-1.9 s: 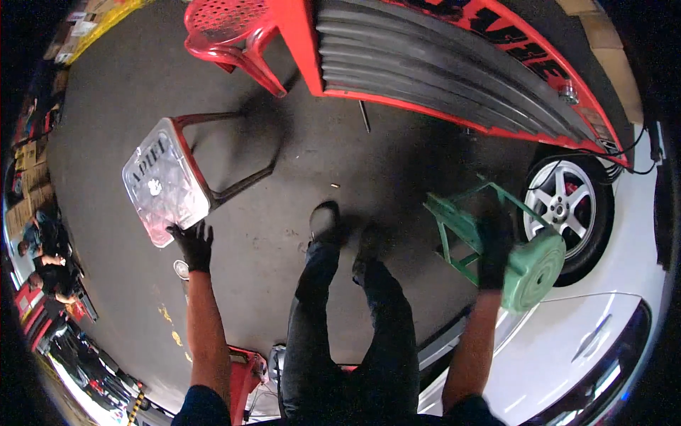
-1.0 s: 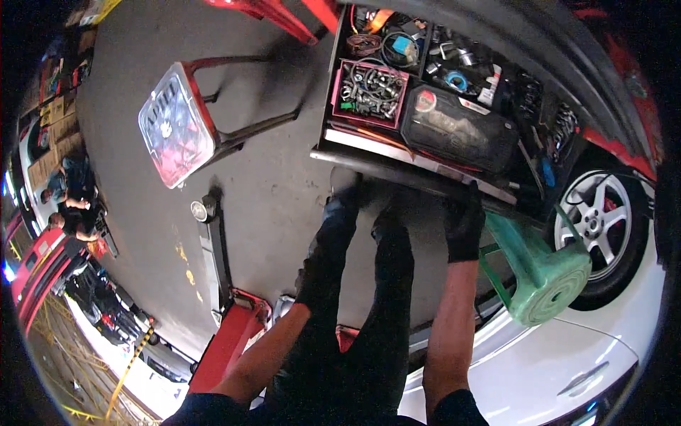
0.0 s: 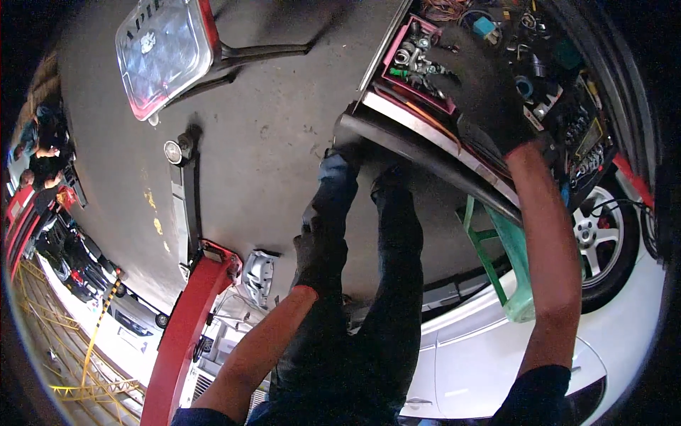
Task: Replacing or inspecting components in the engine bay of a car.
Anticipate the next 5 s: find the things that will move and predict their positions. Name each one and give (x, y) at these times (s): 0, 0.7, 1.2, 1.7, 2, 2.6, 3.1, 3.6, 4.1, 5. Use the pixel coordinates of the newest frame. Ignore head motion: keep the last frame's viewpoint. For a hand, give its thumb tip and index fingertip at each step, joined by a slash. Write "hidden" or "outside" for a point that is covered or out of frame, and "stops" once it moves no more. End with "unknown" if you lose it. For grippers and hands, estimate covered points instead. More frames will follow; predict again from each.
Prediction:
left hand: (339, 244)/(321, 215) (337, 239)/(322, 215) (335, 244)/(317, 218) (339, 240)/(321, 216) (340, 242)/(325, 219) (436, 183)/(430, 164) (373, 246)/(366, 245) (374, 248)/(362, 242) (371, 245)/(364, 244) (379, 243)/(367, 240)
right hand: (439, 78)/(435, 59) (497, 120)/(496, 101) (443, 89)/(440, 83) (447, 90)/(448, 86) (466, 105)/(466, 101) (455, 180)/(452, 166) (450, 93)/(428, 69) (447, 89)/(430, 67) (455, 92)/(432, 70) (454, 94)/(444, 82)

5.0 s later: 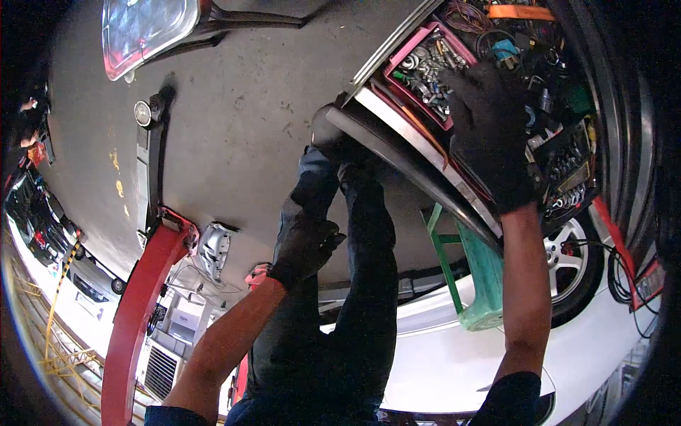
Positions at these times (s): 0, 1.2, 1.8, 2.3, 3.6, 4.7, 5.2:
left hand: (343, 238)/(331, 233) (340, 237)/(331, 234) (339, 235)/(332, 233) (341, 233)/(333, 231) (393, 172)/(387, 163) (314, 220)/(313, 211) (322, 220)/(321, 215)
right hand: (459, 103)/(452, 87) (455, 89)/(453, 75) (452, 81)/(454, 74) (472, 128)/(479, 99) (437, 141)/(432, 130) (453, 99)/(460, 81) (465, 80)/(466, 71)

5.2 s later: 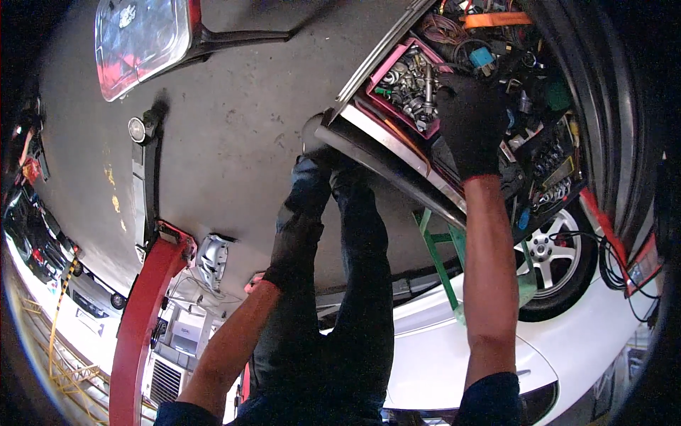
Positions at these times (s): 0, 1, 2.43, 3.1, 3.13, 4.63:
left hand: (317, 228)/(315, 224) (316, 222)/(313, 219) (314, 224)/(307, 210) (325, 221)/(320, 215) (323, 221)/(318, 216) (325, 223)/(321, 205)
right hand: (445, 89)/(446, 80) (443, 89)/(443, 91) (435, 111)/(432, 95) (441, 100)/(439, 87) (447, 108)/(444, 95) (436, 110)/(419, 85)

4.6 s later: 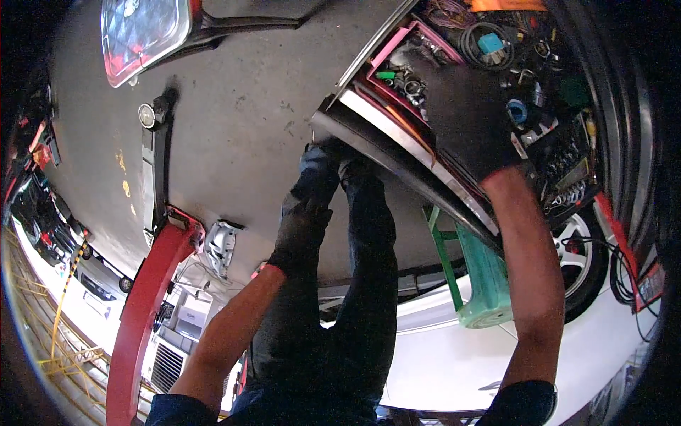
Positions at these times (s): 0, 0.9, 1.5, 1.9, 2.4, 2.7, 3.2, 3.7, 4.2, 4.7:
right hand: (445, 100)/(427, 73) (447, 105)/(431, 78) (437, 101)/(417, 81) (437, 102)/(424, 85) (450, 114)/(450, 100) (449, 117)/(437, 101) (462, 103)/(442, 92) (465, 109)/(441, 90) (481, 117)/(470, 101) (413, 147)/(415, 133)

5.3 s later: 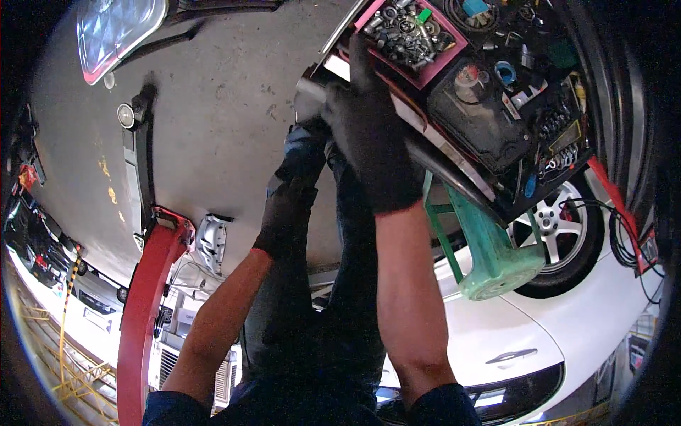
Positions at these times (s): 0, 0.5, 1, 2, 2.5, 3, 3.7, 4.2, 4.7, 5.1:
short steel bolt: hidden hidden hidden hidden hidden hidden (435, 52) (441, 95) (444, 146) (447, 142)
left hand: (309, 195)/(306, 179) (304, 194)/(301, 181) (307, 190)/(302, 174) (307, 193)/(305, 182) (309, 191)/(305, 179) (305, 190)/(301, 174) (408, 120)/(401, 99) (432, 104)/(432, 96) (420, 129)/(419, 127) (429, 138)/(430, 132)
right hand: (332, 96)/(343, 75) (364, 93)/(376, 70) (357, 91)/(373, 58) (429, 81)/(429, 71) (426, 81)/(424, 56) (429, 74)/(424, 52) (456, 66)/(448, 52) (454, 122)/(444, 95) (464, 147)/(464, 135) (465, 152)/(472, 145)

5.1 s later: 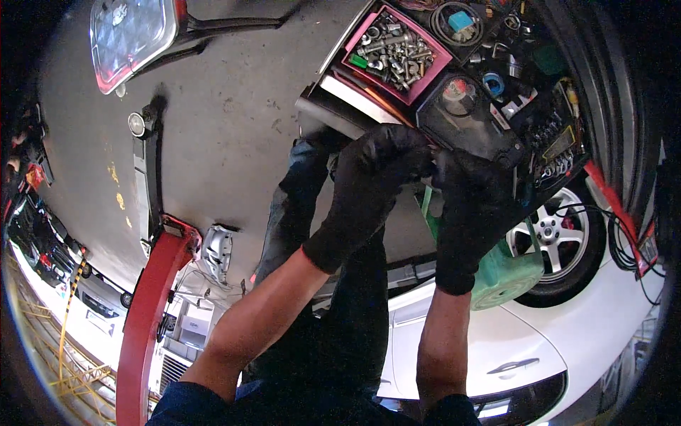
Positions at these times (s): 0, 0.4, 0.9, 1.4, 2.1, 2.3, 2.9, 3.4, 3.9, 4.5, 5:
left hand: (417, 152)/(419, 146) (407, 154)/(406, 147) (410, 172)/(415, 156) (347, 178)/(349, 163) (312, 225)/(316, 213) (306, 225)/(311, 213) (309, 225)/(313, 213) (312, 223)/(317, 216) (311, 221)/(314, 220) (309, 226)/(315, 211) (370, 186)/(371, 171)
right hand: (452, 163)/(458, 157) (432, 184)/(439, 168) (428, 180)/(437, 165) (416, 104)/(421, 76) (369, 108)/(377, 64) (374, 114)/(379, 79) (435, 107)/(442, 84) (419, 75)/(428, 80) (418, 69)/(425, 67) (416, 85)/(429, 80) (413, 197)/(411, 184)

